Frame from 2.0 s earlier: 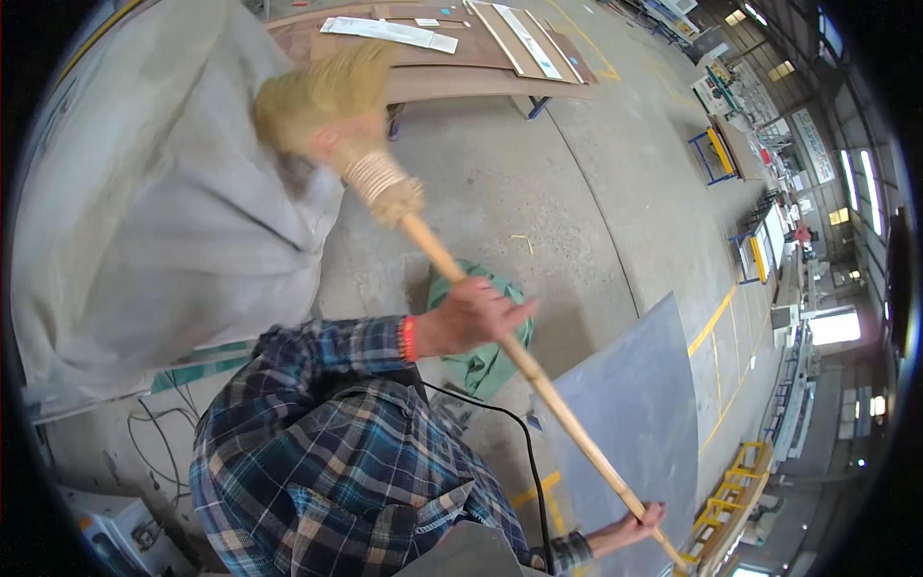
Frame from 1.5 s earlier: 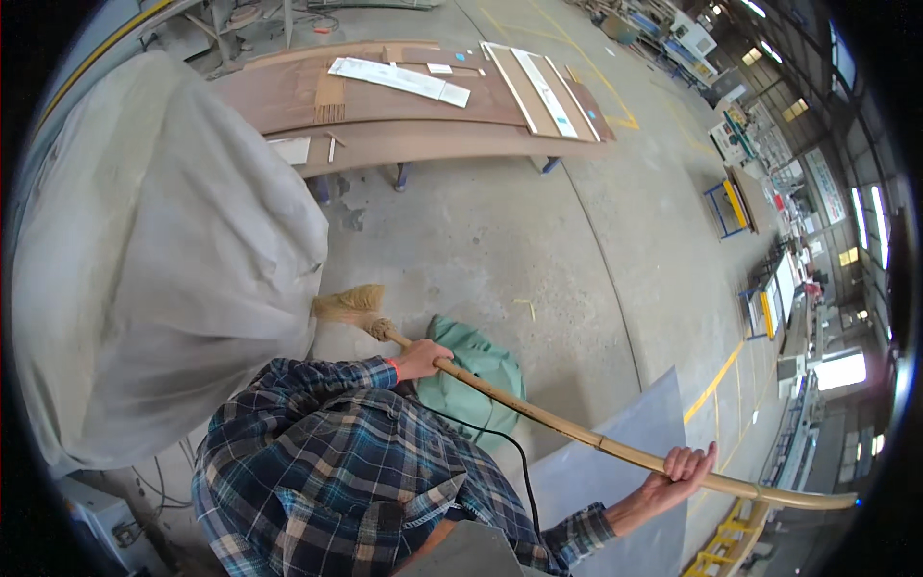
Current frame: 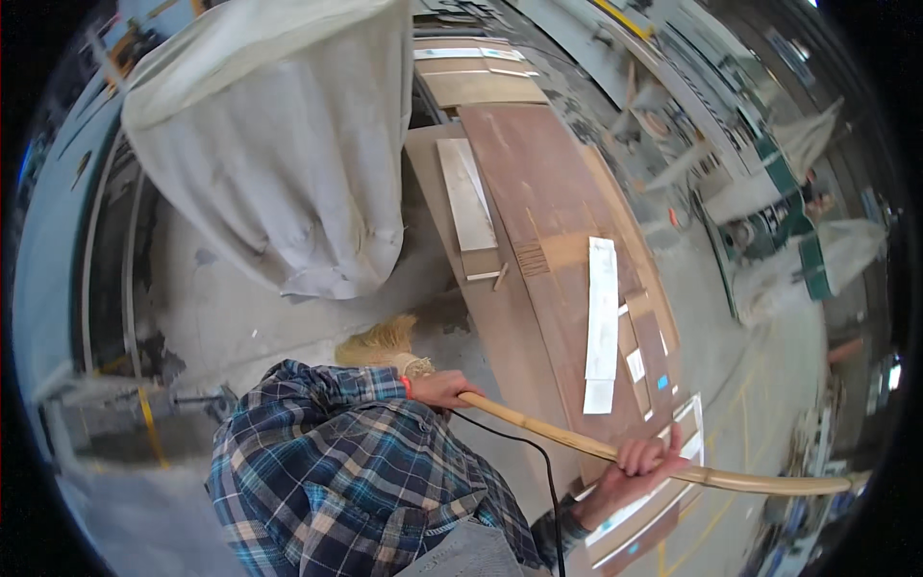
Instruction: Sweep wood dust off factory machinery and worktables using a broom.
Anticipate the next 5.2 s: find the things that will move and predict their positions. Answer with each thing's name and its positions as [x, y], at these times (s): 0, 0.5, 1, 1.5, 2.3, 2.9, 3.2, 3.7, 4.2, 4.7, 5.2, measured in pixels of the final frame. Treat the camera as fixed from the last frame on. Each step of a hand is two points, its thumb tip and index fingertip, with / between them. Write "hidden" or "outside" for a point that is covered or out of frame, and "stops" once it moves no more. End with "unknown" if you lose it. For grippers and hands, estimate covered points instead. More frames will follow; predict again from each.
straw broom with bamboo handle: [522, 420] [537, 422] [579, 395] [617, 416] [588, 427] [530, 438] [561, 398] [509, 428] [613, 311] [537, 308] [533, 245]
left hand: [469, 408]/[480, 402] [474, 431]/[491, 414] [492, 327]/[506, 310] [608, 406]/[627, 396] [540, 401]/[552, 390] [473, 416]/[488, 404] [534, 366]/[549, 361] [445, 405]/[458, 396] [590, 281]/[615, 275] [459, 321]/[466, 314] [471, 249]/[470, 241]
right hand: [687, 460]/[678, 424] [706, 400]/[701, 391] [717, 444]/[715, 448] [755, 523]/[740, 528] [738, 485]/[740, 478] [670, 477]/[683, 457] [709, 525]/[705, 527] [647, 461]/[645, 443] [736, 464]/[728, 472] [599, 282]/[601, 268] [606, 249]/[609, 242]

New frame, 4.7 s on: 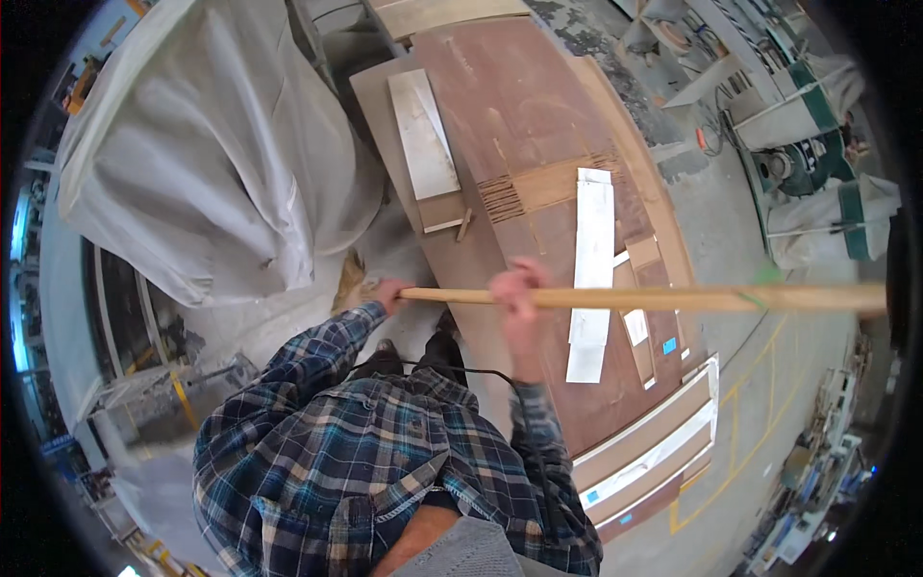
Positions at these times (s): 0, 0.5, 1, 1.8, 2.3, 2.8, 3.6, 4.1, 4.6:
straw broom with bamboo handle: [469, 296] [448, 222] [494, 318] [557, 350] [512, 235] [375, 239] [378, 112] [376, 149] [394, 179]
left hand: [405, 298]/[413, 289] [399, 222]/[396, 214] [413, 305]/[420, 299] [521, 300]/[537, 297] [237, 217]/[235, 199] [111, 157]/[102, 136] [94, 108]/[100, 102] [93, 101]/[99, 97] [100, 94]/[102, 96]
right hand: [516, 287]/[521, 265] [524, 240]/[528, 230] [694, 330]/[692, 305] [581, 423]/[594, 393] [504, 310]/[500, 299] [391, 264]/[395, 251] [391, 140]/[395, 121] [374, 167]/[377, 171] [394, 194]/[396, 187]

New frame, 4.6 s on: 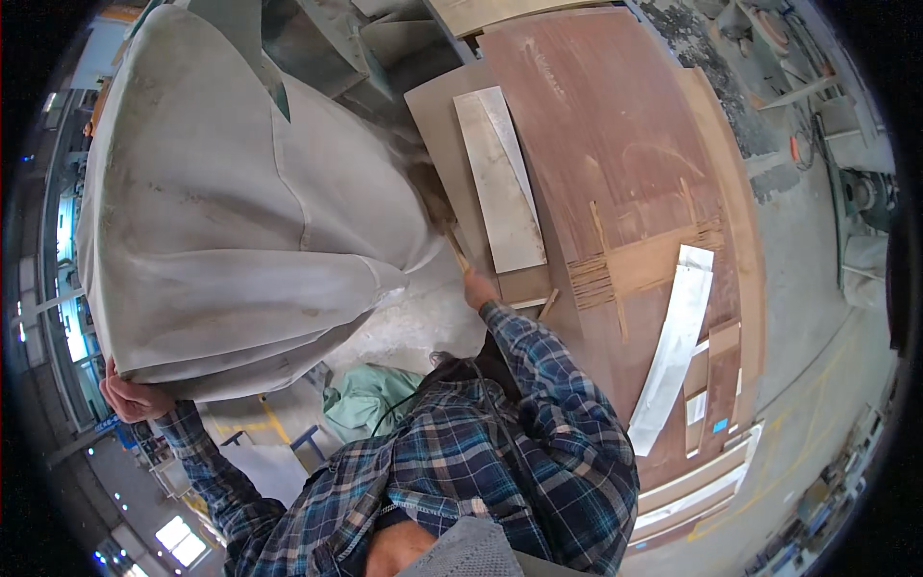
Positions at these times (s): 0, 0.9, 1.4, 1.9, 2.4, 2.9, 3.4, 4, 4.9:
straw broom with bamboo handle: [461, 261] [443, 270] [446, 232] [460, 249] [401, 218] [430, 164] [432, 173] [442, 216] [388, 226]
left hand: [113, 383]/[110, 358] [117, 391]/[114, 366] [110, 390]/[113, 371] [113, 389]/[113, 364] [111, 395]/[113, 370] [112, 400]/[114, 373] [121, 399]/[124, 374] [119, 396]/[121, 375] [111, 391]/[112, 369]
right hand: [462, 280]/[464, 269] [461, 292]/[460, 285] [464, 291]/[453, 262] [471, 272]/[465, 259] [415, 239]/[411, 239] [437, 197]/[431, 192] [439, 198]/[442, 202] [451, 250]/[450, 246] [407, 253]/[407, 252]

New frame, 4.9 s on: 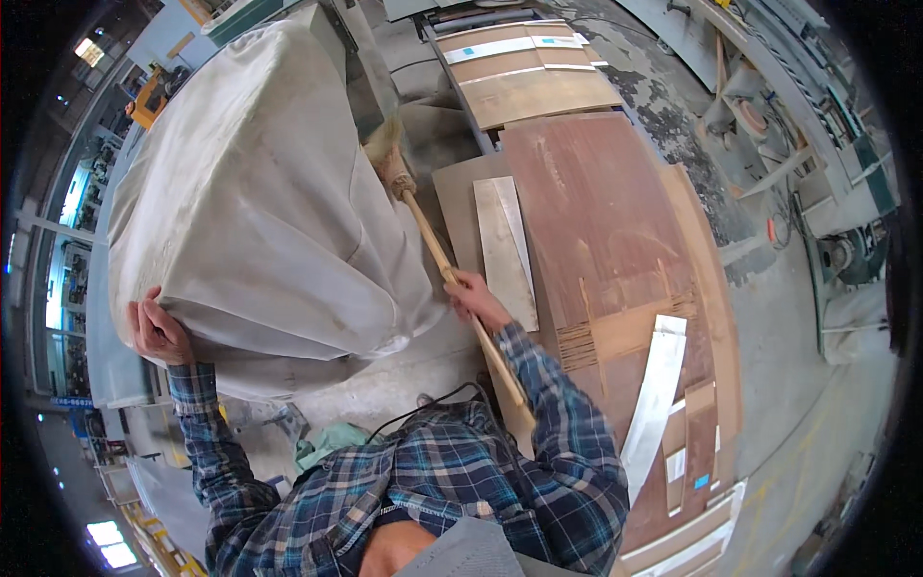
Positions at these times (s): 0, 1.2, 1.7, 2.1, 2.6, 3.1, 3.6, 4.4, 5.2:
straw broom with bamboo handle: [441, 261] [434, 241] [448, 269] [490, 256] [455, 251] [430, 232] [454, 191] [486, 157] [452, 143]
right hand: [453, 286]/[452, 286] [437, 270]/[441, 271] [456, 295]/[456, 292] [485, 289]/[483, 283] [460, 290]/[455, 273] [435, 254]/[436, 258] [454, 223]/[450, 211] [487, 175]/[486, 178] [456, 151]/[454, 156]

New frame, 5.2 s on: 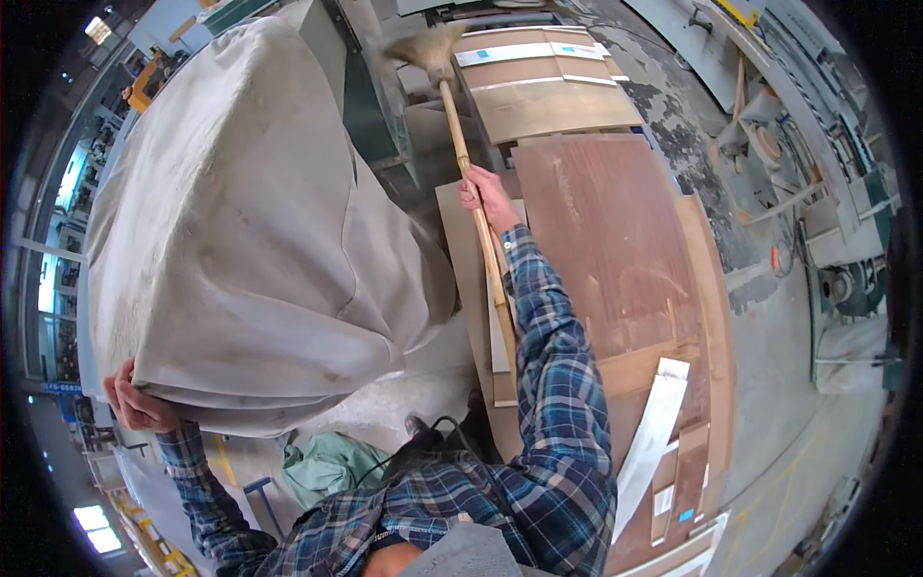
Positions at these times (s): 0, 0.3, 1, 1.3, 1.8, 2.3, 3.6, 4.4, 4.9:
straw broom with bamboo handle: [463, 159] [485, 207] [486, 207] [490, 188] [468, 314] [428, 278] [485, 329] [591, 435] outside
left hand: [120, 384]/[127, 359] [126, 384]/[132, 359] [126, 389]/[129, 360] [125, 378]/[131, 351] [127, 380]/[135, 362] [132, 364]/[134, 345] [125, 381]/[131, 362] [144, 413]/[140, 410] outside
right hand: [467, 169]/[464, 174] [474, 214]/[477, 223] [484, 223]/[486, 225] [480, 219]/[479, 213] [474, 341]/[473, 336] [441, 318]/[440, 288] [493, 377]/[494, 341] [565, 495]/[599, 449] outside

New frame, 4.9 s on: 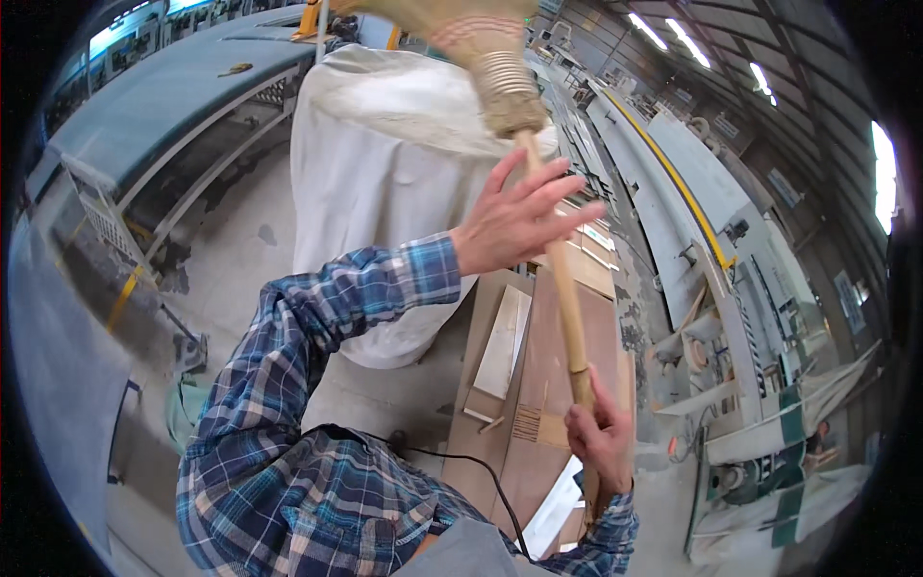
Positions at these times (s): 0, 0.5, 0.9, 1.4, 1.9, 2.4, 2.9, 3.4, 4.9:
straw broom with bamboo handle: [571, 325] [579, 217] [505, 150] [507, 152] [561, 155] [537, 302] [709, 295] [695, 442] [613, 465]
left hand: [557, 227]/[585, 209] [478, 103]/[498, 100] [504, 93]/[521, 86] [440, 105]/[451, 93] [484, 73]/[492, 60] [438, 201]/[451, 172] [667, 167]/[675, 153] [699, 371]/[732, 357] [631, 453]/[653, 449]
right hand: [576, 414]/[589, 371] [608, 562]/[667, 514] unknown

